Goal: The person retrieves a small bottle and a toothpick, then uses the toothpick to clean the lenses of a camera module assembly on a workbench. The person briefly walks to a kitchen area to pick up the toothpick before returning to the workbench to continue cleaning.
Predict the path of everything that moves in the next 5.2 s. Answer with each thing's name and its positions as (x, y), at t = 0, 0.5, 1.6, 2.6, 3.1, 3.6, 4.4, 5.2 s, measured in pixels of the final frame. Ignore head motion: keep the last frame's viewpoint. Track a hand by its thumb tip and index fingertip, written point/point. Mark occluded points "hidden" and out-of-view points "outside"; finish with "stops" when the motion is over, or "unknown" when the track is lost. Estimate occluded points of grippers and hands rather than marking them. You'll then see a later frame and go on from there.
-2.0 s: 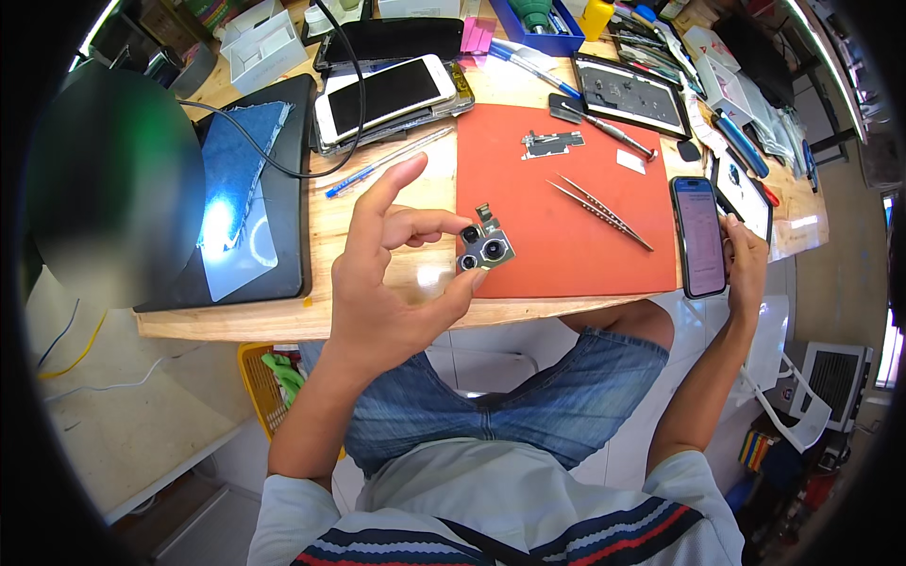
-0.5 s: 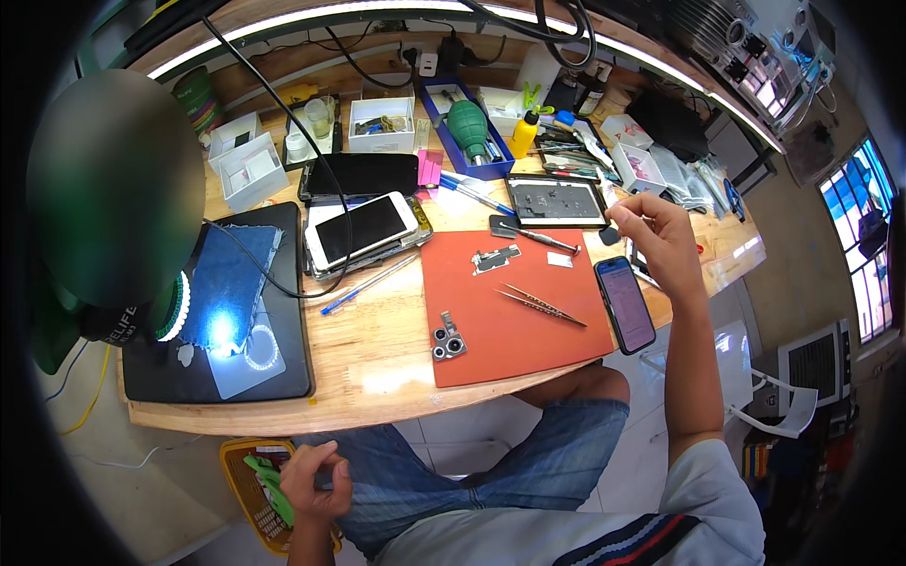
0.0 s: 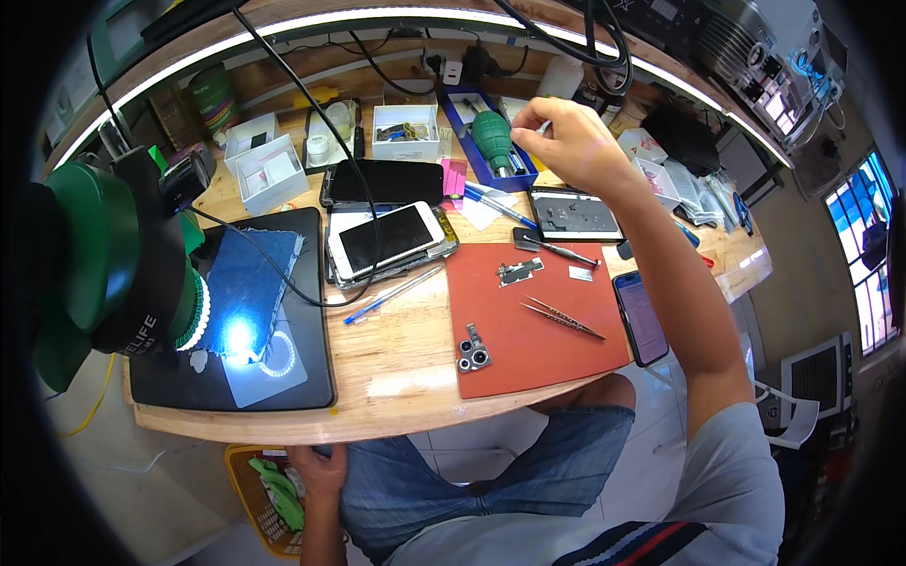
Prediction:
green rubber air blower: (491, 139) (493, 132) (478, 108) stops
small black RELIFE bottle with white label: hidden hidden (510, 154) (507, 157) (460, 414) (478, 452) (397, 360) (409, 334)
small black bottle cap: hidden hidden hidden hidden (498, 395) (516, 437) (531, 262) (488, 249)
left hand: (336, 435)/(318, 418) (329, 435)/(314, 422) (329, 432)/(314, 423) (352, 459)/(344, 456) (479, 427)/(464, 400) (502, 459)/(488, 436) (418, 359)/(399, 343) (420, 346)/(402, 326)
right hand: (518, 136)/(524, 125) (480, 136)/(511, 110) (489, 98)/(494, 88) (523, 167)/(534, 173) (528, 379)/(529, 393) (511, 423)/(525, 428) (533, 265)/(526, 252) (490, 251)/(487, 239)

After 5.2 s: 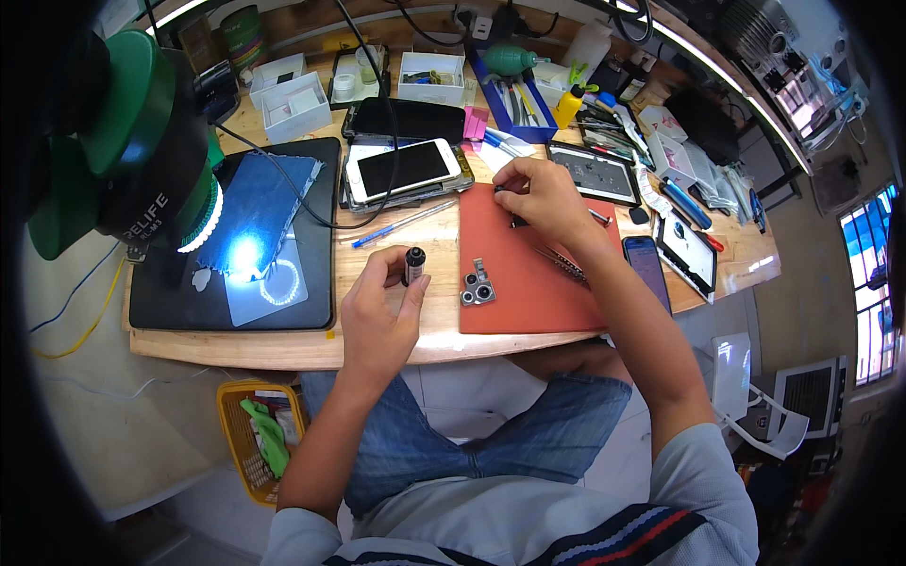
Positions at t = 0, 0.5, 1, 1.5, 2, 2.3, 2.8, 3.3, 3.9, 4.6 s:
left hand: (423, 279)/(407, 256) (420, 283)/(406, 261) (419, 286)/(403, 264) (414, 296)/(396, 266) (415, 298)/(397, 274) (412, 297)/(394, 270) (413, 304)/(385, 266) (330, 409)/(297, 384) (326, 375)/(290, 352) (346, 382)/(315, 361)
right hand: (502, 197)/(500, 186) (496, 193)/(491, 163) (516, 202)/(505, 168) (520, 131)/(519, 128) (533, 135)/(529, 124) (532, 131)/(533, 118) (609, 123)/(614, 116) (672, 161)/(678, 172) (695, 183)/(699, 189) (653, 196)/(656, 199)

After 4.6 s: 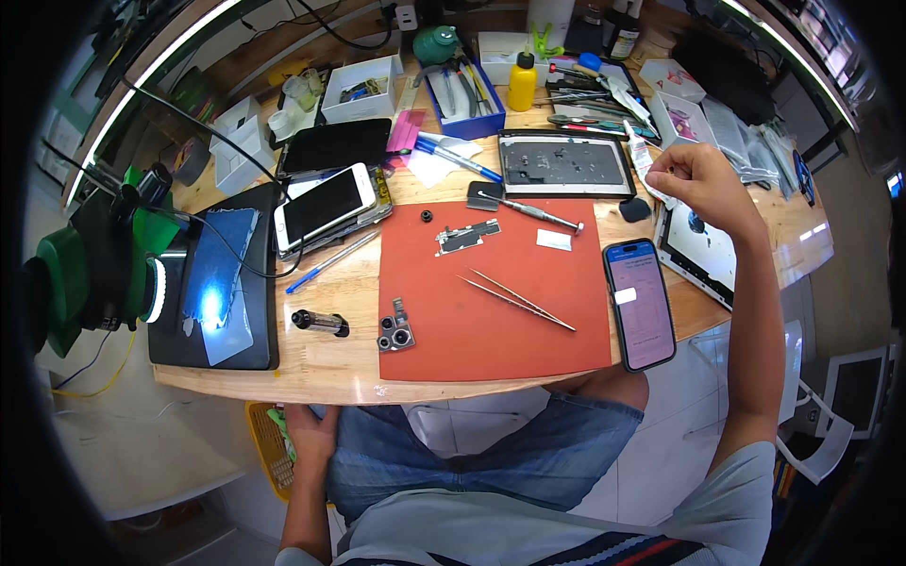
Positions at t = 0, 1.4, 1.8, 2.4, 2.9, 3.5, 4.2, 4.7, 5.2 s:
right hand: (653, 180)/(661, 182) (488, 138)/(490, 130) (492, 139)/(495, 128) (486, 124)/(493, 124) (657, 102)/(678, 111) (690, 119)/(693, 122) (693, 142)/(704, 129) (707, 124)/(716, 126) (710, 125)/(717, 126)

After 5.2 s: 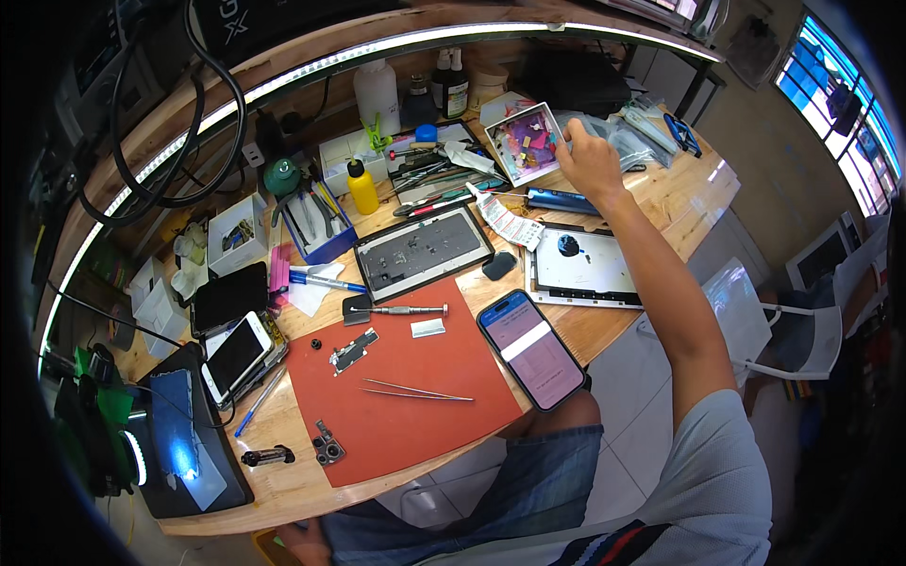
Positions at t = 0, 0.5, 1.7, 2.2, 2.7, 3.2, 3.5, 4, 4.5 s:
red and white pen-shaped tool: (433, 208) (433, 208) (432, 207) (425, 190) (416, 194) hidden hidden hidden hidden
right hand: (560, 142)/(568, 139) (556, 142)/(567, 138) (462, 192)/(461, 195) (467, 191)/(454, 193) (444, 204)/(432, 206) (375, 207)/(363, 206) (344, 257)/(333, 246) (318, 201)/(322, 200) (320, 191)/(323, 198)

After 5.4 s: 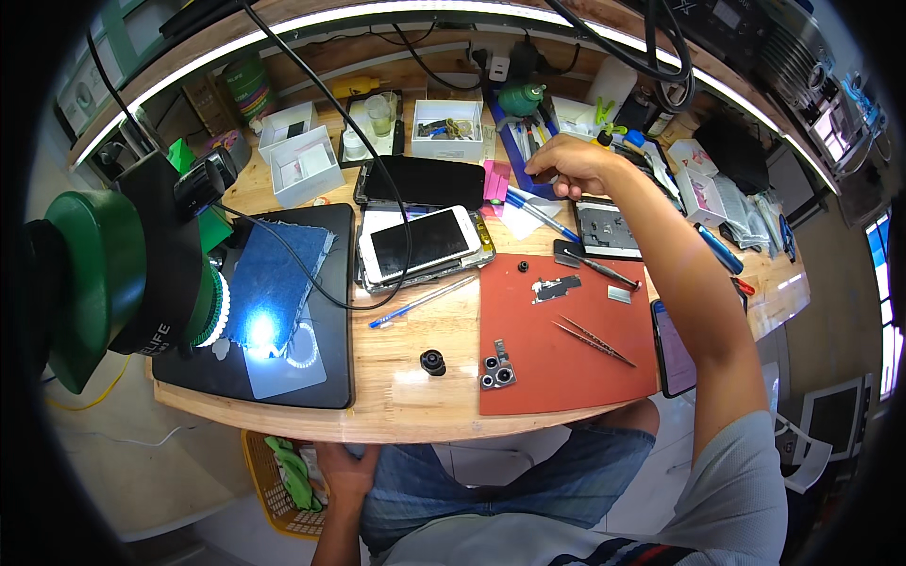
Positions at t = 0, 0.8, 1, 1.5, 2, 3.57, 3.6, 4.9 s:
thin yellow-handled tool: hidden hidden hidden hidden hidden (580, 176) (583, 177) (556, 159)
left hand: (376, 439)/(345, 418) (372, 439)/(340, 415) (371, 438)/(338, 415) (365, 435)/(329, 413) (349, 435)/(318, 415) (362, 442)/(327, 420) (361, 442)/(326, 420) (367, 433)/(328, 406)
right hand: (531, 170)/(533, 177) (533, 181)/(544, 179) (530, 182)/(540, 180) (522, 182)/(533, 180) (522, 179)/(532, 177) (540, 189)/(549, 193) (541, 188)/(550, 192) (679, 197)/(680, 197)

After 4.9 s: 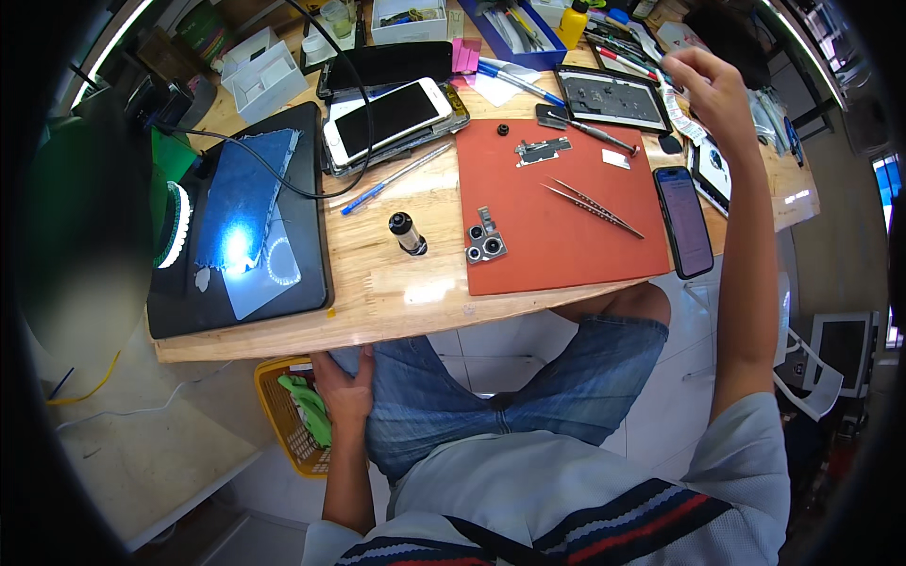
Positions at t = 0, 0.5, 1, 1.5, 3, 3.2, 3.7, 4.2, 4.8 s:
left hand: (364, 349)/(322, 326) (418, 349)/(375, 311) (506, 331)/(494, 284) (563, 342)/(542, 320) (820, 442)/(819, 442) (843, 415)/(842, 414) unknown
right hand: (666, 60)/(668, 64) (653, 358)/(646, 351) (620, 424)/(654, 440) (623, 421)/(635, 435) (711, 518)/(705, 520) (762, 507)/(757, 508) (728, 510)/(723, 512) (767, 495)/(762, 497) (754, 512)/(753, 515)

